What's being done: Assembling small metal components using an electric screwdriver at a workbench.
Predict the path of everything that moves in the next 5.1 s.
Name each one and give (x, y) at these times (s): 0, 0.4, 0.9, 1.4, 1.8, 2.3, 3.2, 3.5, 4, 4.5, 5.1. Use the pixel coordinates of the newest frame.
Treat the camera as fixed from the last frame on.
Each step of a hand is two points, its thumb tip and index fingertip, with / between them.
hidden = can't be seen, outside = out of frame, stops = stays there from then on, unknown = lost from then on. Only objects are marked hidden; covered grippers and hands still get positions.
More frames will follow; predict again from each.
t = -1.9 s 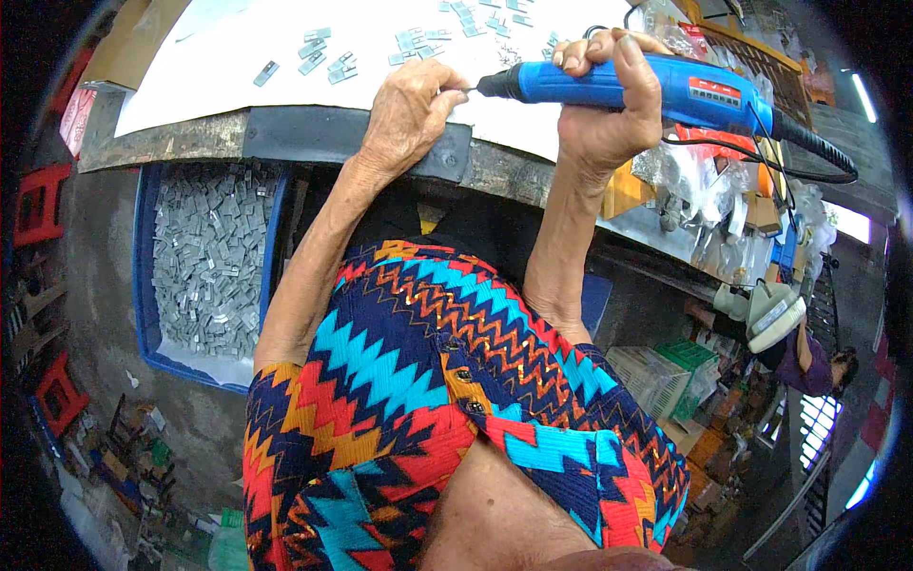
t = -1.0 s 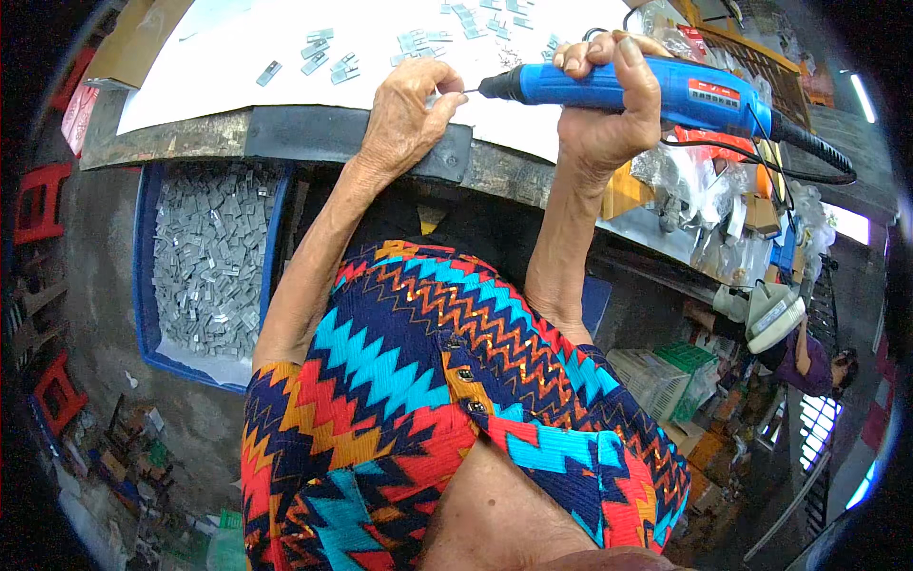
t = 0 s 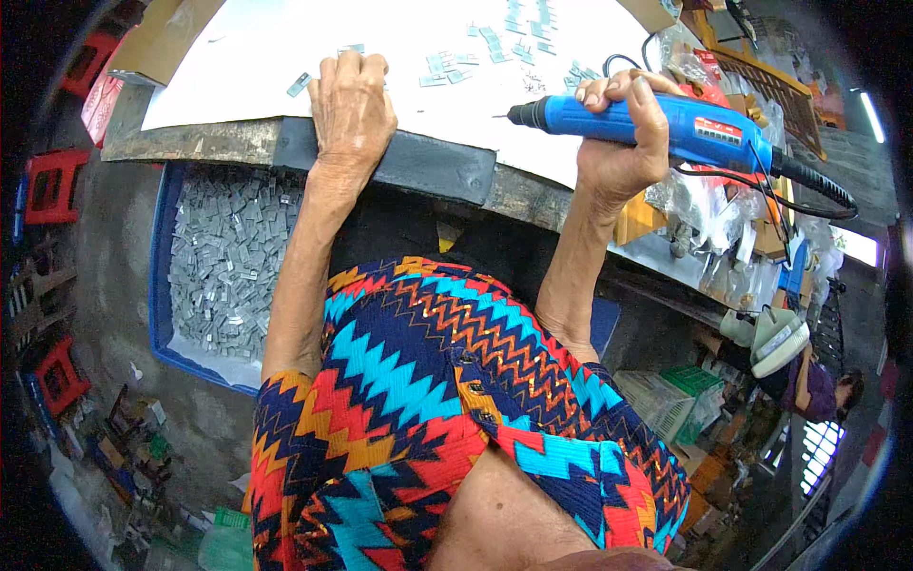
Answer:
blue electric screwdriver: (659, 124) (659, 127) (651, 102) (612, 64) (608, 61) (603, 62) (578, 45) (573, 49) (593, 89) (650, 107) (647, 96)
small grey metal plate: hidden hidden (467, 108) (470, 111) (474, 113) (477, 112) (474, 112) (474, 111) (473, 112) (472, 113) (443, 104)
left hand: (380, 87)/(384, 77) (422, 89)/(418, 76) (455, 104)/(457, 98) (462, 111)/(465, 102) (467, 114)/(470, 101) (470, 113)/(471, 99) (468, 112)/(469, 103) (468, 113)/(471, 98) (470, 114)/(464, 105) (466, 114)/(460, 106) (435, 109)/(428, 101)
right hand: (638, 91)/(639, 77) (639, 96)/(637, 80) (617, 72)/(618, 49) (566, 34)/(582, 19) (557, 30)/(571, 17) (549, 34)/(564, 21) (498, 32)/(522, 21) (487, 44)/(518, 20) (498, 81)/(540, 51) (628, 104)/(629, 51) (612, 64)/(622, 47)

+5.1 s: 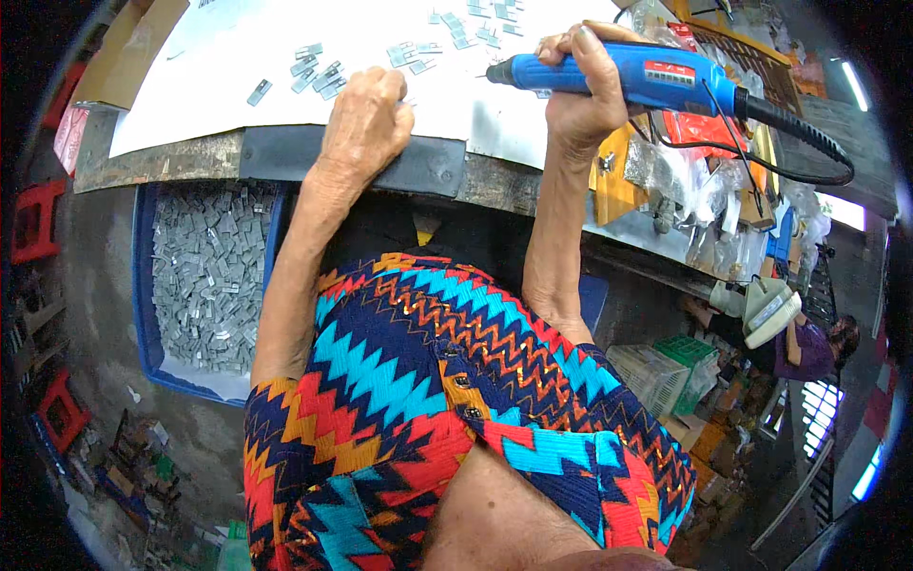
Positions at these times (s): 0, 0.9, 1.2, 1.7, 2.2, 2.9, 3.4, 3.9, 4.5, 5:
blue electric screwdriver: (622, 74) (630, 85) (637, 90) (635, 91) (631, 93) (622, 94) (644, 108) (643, 115) (645, 116) (614, 62)
small grey metal plate: (408, 96) (360, 89) stops
small grey metal plate: hidden hidden hidden hidden hidden hidden hidden hidden (435, 89) (451, 103)
left hand: (402, 102)/(394, 93) (453, 99)/(453, 72) (457, 97)/(453, 78) (455, 97)/(447, 84) (455, 97)/(447, 86) (448, 101)/(446, 93) (435, 90)/(437, 68) (426, 88)/(430, 61) (427, 89)/(425, 76) (440, 103)/(438, 96)
right hand: (583, 43)/(594, 24) (612, 53)/(619, 35) (628, 62)/(630, 41) (624, 63)/(626, 43) (616, 63)/(618, 43) (592, 63)/(597, 38) (630, 75)/(627, 58) (629, 83)/(631, 60) (627, 82)/(629, 63) (575, 37)/(572, 9)

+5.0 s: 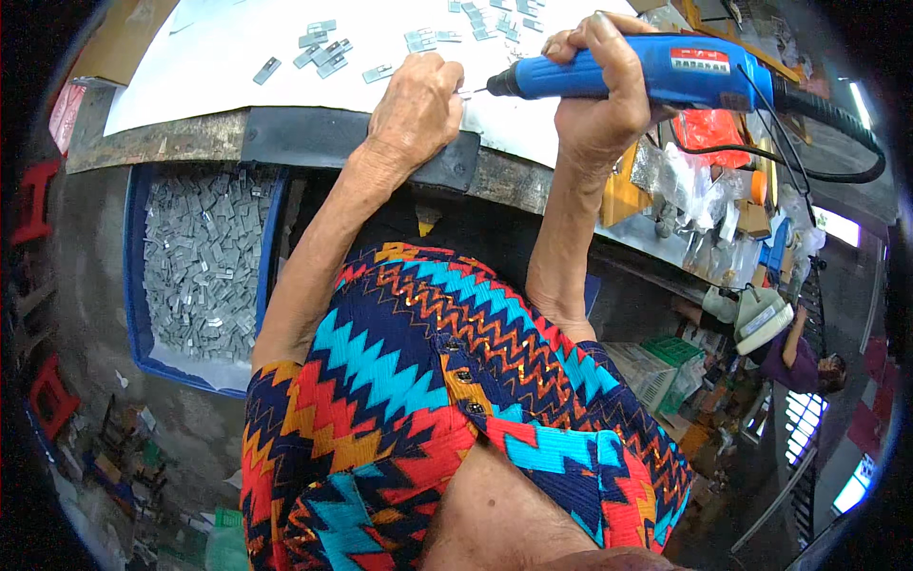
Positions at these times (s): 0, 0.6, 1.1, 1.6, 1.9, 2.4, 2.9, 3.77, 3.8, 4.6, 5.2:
blue electric screwdriver: (642, 71) (595, 32) (582, 26) (585, 33) (586, 31) (571, 27) (635, 88) (667, 126) (666, 126) (661, 95) (647, 70)
small grey metal plate: (464, 94) (466, 98) (466, 96) (468, 94) (465, 93) (461, 95) hidden hidden hidden (360, 49) (360, 49)
left hand: (452, 93)/(450, 86) (456, 98)/(456, 86) (455, 97)/(456, 85) (454, 93)/(453, 85) (451, 93)/(451, 85) (449, 92)/(447, 87) (453, 92)/(444, 84) (407, 84)/(396, 78) (399, 81)/(389, 75) (445, 75)/(447, 68) (447, 78)/(451, 73)
right hand: (606, 42)/(604, 14) outside outside (516, 4)/outside (511, 7)/outside (481, 17)/outside (551, 51)/(579, 19) (662, 103)/(661, 72) (660, 103)/(658, 71) (627, 59)/(644, 35) (622, 32)/(637, 24)

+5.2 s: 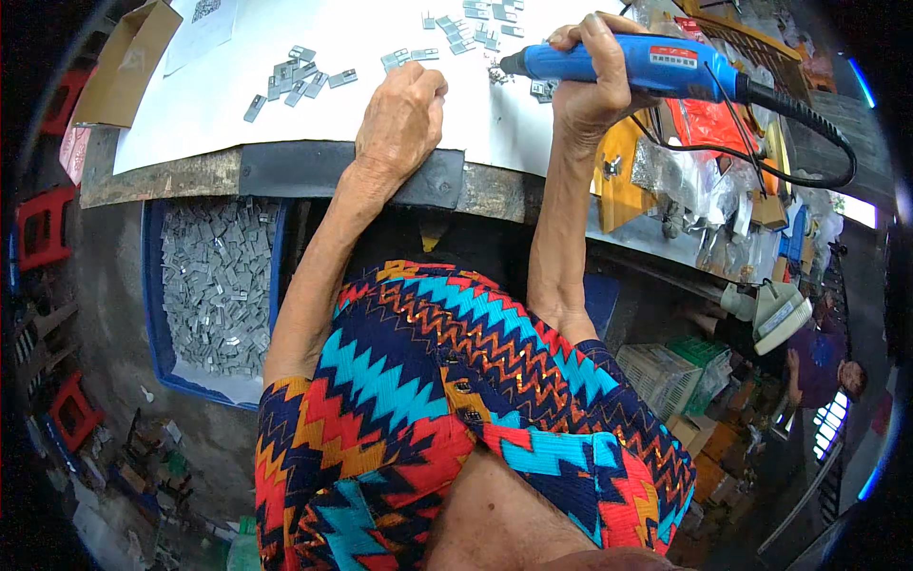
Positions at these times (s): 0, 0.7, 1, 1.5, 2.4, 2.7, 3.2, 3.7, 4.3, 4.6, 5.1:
blue electric screwdriver: (628, 64) (650, 102) (655, 106) (635, 99) (642, 101) (643, 102) (643, 103) (640, 103) (636, 103) (645, 105) (653, 122)
left hand: (433, 95)/(437, 90) (476, 100)/(474, 85) (472, 95)/(468, 89) (434, 91)/(442, 80) (466, 100)/(457, 78) (464, 97)/(457, 84) (461, 97)/(454, 86) (462, 98)/(454, 89) (461, 102)/(456, 93) (449, 99)/(447, 80) (388, 70)/(392, 55)
right hand: (595, 27)/(612, 17) (629, 71)/(632, 49) (638, 76)/(637, 58) (606, 64)/(613, 45) (626, 68)/(634, 49) (628, 72)/(640, 50) (629, 70)/(640, 51) (624, 71)/(626, 52) (616, 69)/(620, 52) (627, 70)/(629, 54) (635, 87)/(635, 70)

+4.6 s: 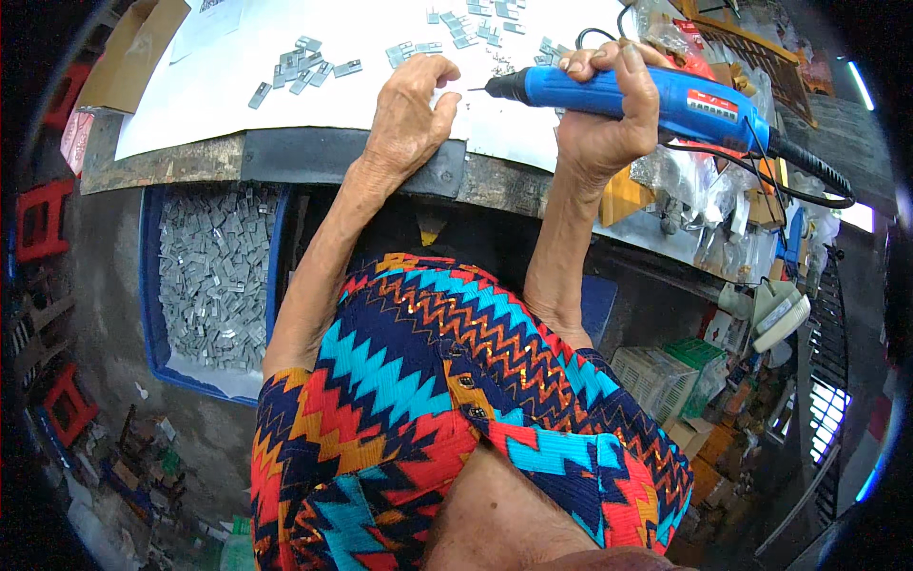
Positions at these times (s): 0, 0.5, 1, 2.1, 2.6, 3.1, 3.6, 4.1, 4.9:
blue electric screwdriver: (645, 97) (653, 113) (653, 114) (606, 45) (569, 24) (568, 24) (563, 23) (553, 20) (553, 31)
small grey metal plate: hidden (407, 53) (414, 63) (446, 95) (448, 97) (453, 97) (454, 97) (450, 97) (447, 97)
left hand: (453, 92)/(452, 74) (394, 63)/(398, 49) (405, 70)/(410, 57) (432, 95)/(432, 87) (436, 99)/(435, 89) stops
right hand: (628, 63)/(629, 48) (636, 79)/(635, 64) (631, 78)/(631, 61) (559, 8)/outside outside outside outside (486, 4)/outside (468, 29)/(503, 1)

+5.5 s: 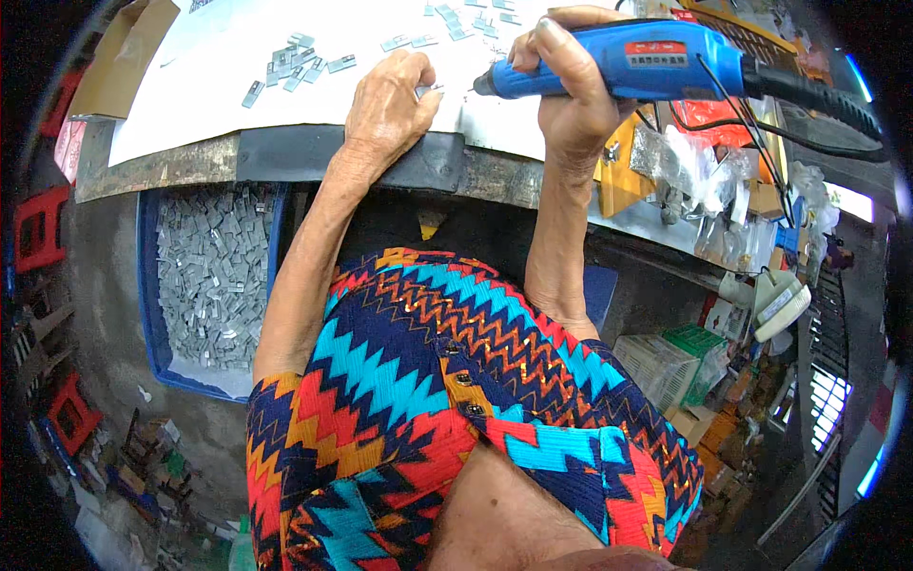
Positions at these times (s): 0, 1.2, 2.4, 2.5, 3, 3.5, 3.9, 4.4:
blue electric screwdriver: (613, 63) (631, 90) (634, 93) (633, 93) (643, 101) (644, 102) (641, 102) (637, 99)
small grey metal plate: (432, 90) hidden (356, 78) stops
left hand: (436, 91)/(423, 80) (378, 79)/(384, 53) (459, 99)/(455, 87) (457, 100)/(455, 87) (460, 100)/(457, 88) stops
right hand: (552, 32)/(578, 10) (604, 61)/(611, 35) (607, 61)/(612, 39) (606, 59)/(611, 38) (621, 62)/(622, 47) (624, 64)/(622, 47) (623, 64)/(623, 47) (613, 64)/(612, 47)

